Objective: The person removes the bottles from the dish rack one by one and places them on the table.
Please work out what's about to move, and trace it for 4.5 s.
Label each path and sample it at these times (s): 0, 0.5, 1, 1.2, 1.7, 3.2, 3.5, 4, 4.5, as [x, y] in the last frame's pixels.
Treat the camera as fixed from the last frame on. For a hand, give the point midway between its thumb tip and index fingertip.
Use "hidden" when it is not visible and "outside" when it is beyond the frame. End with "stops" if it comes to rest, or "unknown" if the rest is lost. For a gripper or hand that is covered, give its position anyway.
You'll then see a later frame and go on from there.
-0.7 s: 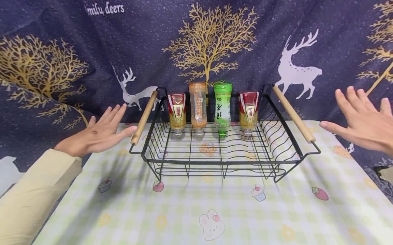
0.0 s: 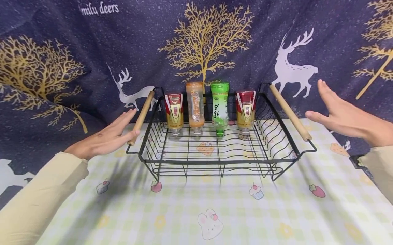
right hand: [313, 94] [297, 84] [284, 77] [280, 72] [270, 69] [256, 82] [256, 86] [252, 91] [249, 93]

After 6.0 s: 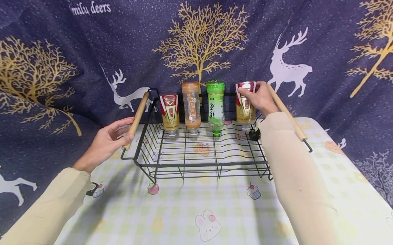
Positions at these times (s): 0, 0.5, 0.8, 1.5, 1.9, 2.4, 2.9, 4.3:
red and gold labeled plastic bottle: [246, 104] [246, 97] [243, 98] [233, 103] [230, 109] [228, 112] [223, 116] [209, 129]
left hand: [133, 128] [133, 128] [133, 128] [133, 128] [133, 128] [131, 128] [136, 123] [181, 120]
right hand: [247, 86] [247, 76] [240, 76] [227, 83] [223, 93] [218, 100] [211, 106] [191, 125]

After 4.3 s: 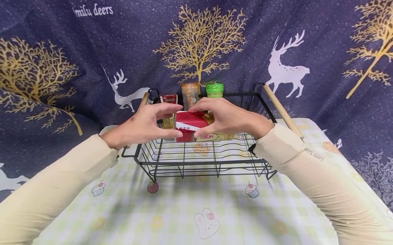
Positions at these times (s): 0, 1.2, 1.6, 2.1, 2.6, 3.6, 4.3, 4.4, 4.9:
red and gold labeled plastic bottle: [208, 128] [200, 127] [197, 125] [193, 126] [187, 123] [143, 113] [117, 118] [112, 120] [90, 130]
left hand: [181, 119] [173, 124] [182, 126] [192, 128] [180, 125] [137, 118] [110, 125] [106, 128] [85, 138]
right hand: [191, 124] [214, 125] [212, 122] [206, 122] [215, 111] [232, 124] [264, 128] [267, 128] [271, 128]

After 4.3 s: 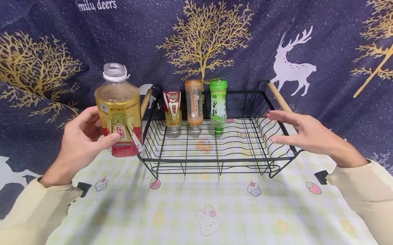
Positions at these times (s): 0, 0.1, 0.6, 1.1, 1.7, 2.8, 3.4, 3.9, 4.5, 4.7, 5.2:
red and gold labeled plastic bottle: [120, 114] [115, 116] [93, 126] [90, 149] [98, 168] [107, 179] [106, 185] [108, 195] stops
left hand: [113, 122] [109, 124] [89, 134] [85, 154] [99, 168] [107, 178] [108, 184] [107, 195] [108, 200] stops
right hand: [269, 127] [271, 127] [276, 127] [280, 128] [296, 124] stops

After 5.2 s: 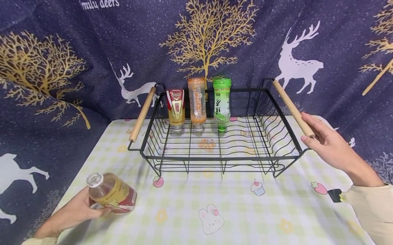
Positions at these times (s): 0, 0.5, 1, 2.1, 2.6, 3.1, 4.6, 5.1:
left hand: [112, 197] [97, 186] [94, 151] [143, 131] [142, 134] stops
right hand: [302, 125] [303, 125] [302, 118] [282, 106] [262, 100] [256, 98] [227, 74] [228, 76]

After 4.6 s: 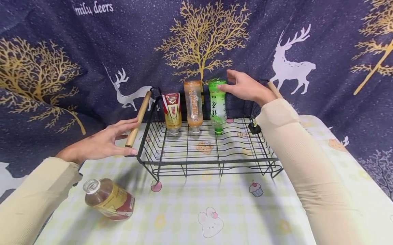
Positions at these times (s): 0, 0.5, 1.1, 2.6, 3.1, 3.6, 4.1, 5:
green tea plastic bottle: [218, 105] [218, 105] [218, 105] [225, 105] [230, 102] [237, 92] [243, 94] [246, 88]
right hand: [222, 77] [223, 79] [220, 84] [230, 85] [234, 84] [248, 78] [262, 82] [276, 87]

